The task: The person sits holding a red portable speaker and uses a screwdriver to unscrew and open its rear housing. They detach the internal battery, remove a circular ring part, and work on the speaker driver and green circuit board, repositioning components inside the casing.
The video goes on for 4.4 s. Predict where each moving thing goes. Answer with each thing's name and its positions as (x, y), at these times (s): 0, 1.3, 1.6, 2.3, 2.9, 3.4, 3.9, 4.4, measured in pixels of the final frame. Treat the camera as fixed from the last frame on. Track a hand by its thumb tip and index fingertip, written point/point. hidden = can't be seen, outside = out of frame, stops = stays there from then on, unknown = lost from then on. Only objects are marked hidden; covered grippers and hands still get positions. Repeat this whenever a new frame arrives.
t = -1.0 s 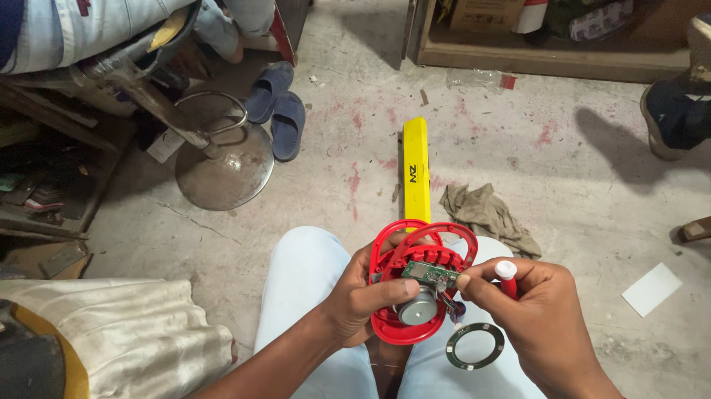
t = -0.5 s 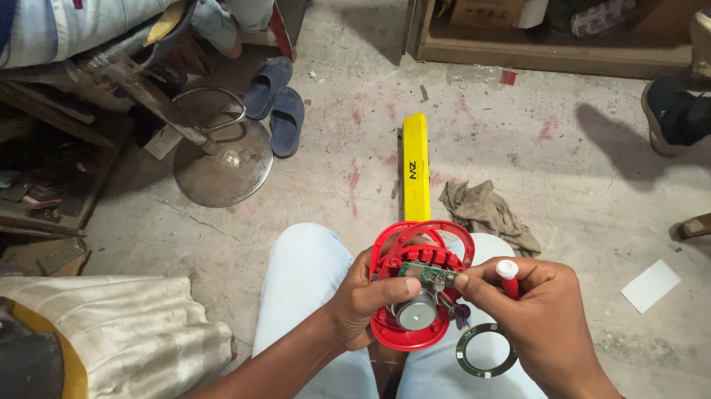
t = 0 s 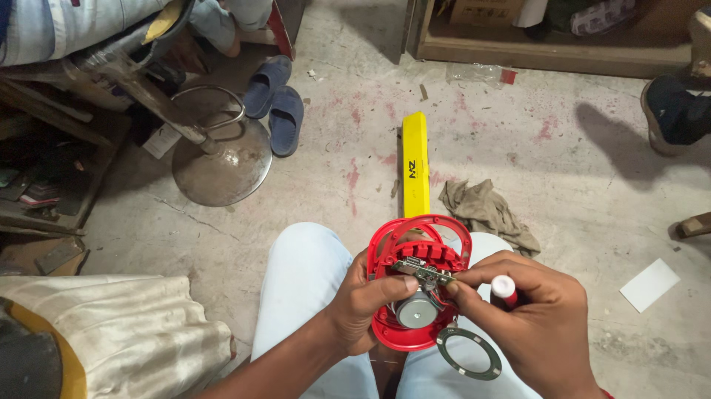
red portable speaker housing: (414, 284) (418, 297) (415, 294) (413, 287) (414, 284) (414, 279) (419, 280) (404, 266)
green circuit board: (424, 272) (438, 274) (435, 276) (429, 271) (425, 284) (425, 287) (432, 275) (425, 282)
green ring-shaped LED board: (469, 354) (488, 353) (485, 354) (480, 345) (471, 338) (471, 335) (473, 344) (457, 310)
red screwdriver with white cap: (505, 293) (509, 272) (505, 271) (508, 273) (497, 299) (493, 302) (501, 308) (499, 311)
left hand: (409, 284)/(427, 246) (407, 257)/(444, 262) (404, 255)/(442, 263) (392, 252)/(439, 263) (392, 261)/(430, 254) (405, 280)/(434, 252) (403, 271)/(443, 252) (409, 290)/(418, 223)
right hand: (457, 290)/(457, 282) (478, 279)/(471, 284) (476, 278)/(470, 287) (466, 274)/(462, 278) (460, 285)/(461, 277) (454, 283)/(461, 274) (468, 278)/(474, 267) (458, 289)/(463, 277)

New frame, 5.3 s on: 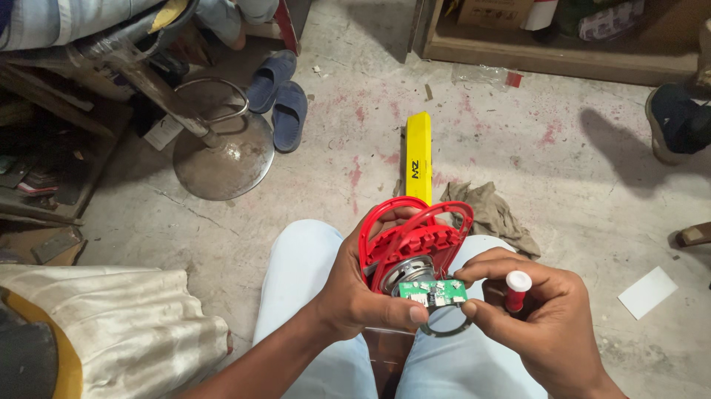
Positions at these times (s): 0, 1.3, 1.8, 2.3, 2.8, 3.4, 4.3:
red portable speaker housing: (409, 253) (411, 264) (414, 270) (409, 271) (404, 268) (410, 279) (413, 283)
green ring-shaped LED board: (446, 317) (440, 328) (443, 335) (442, 332) (437, 328) (438, 339) (438, 343)
red screwdriver with white cap: (515, 292) (519, 284) (516, 286) (514, 295) (512, 294) (503, 298) (499, 301)
left hand: (428, 318)/(420, 214) (395, 260)/(420, 223) (399, 271)/(428, 234) (396, 275)/(417, 229) (393, 272)/(411, 230) (408, 284)/(418, 242) (410, 297)/(424, 244)
right hand: (468, 311)/(462, 281) (464, 298)/(464, 272) (460, 303)/(461, 274) (459, 314)/(463, 289) (459, 319)/(460, 288) (457, 307)/(454, 297) (456, 307)/(459, 304)

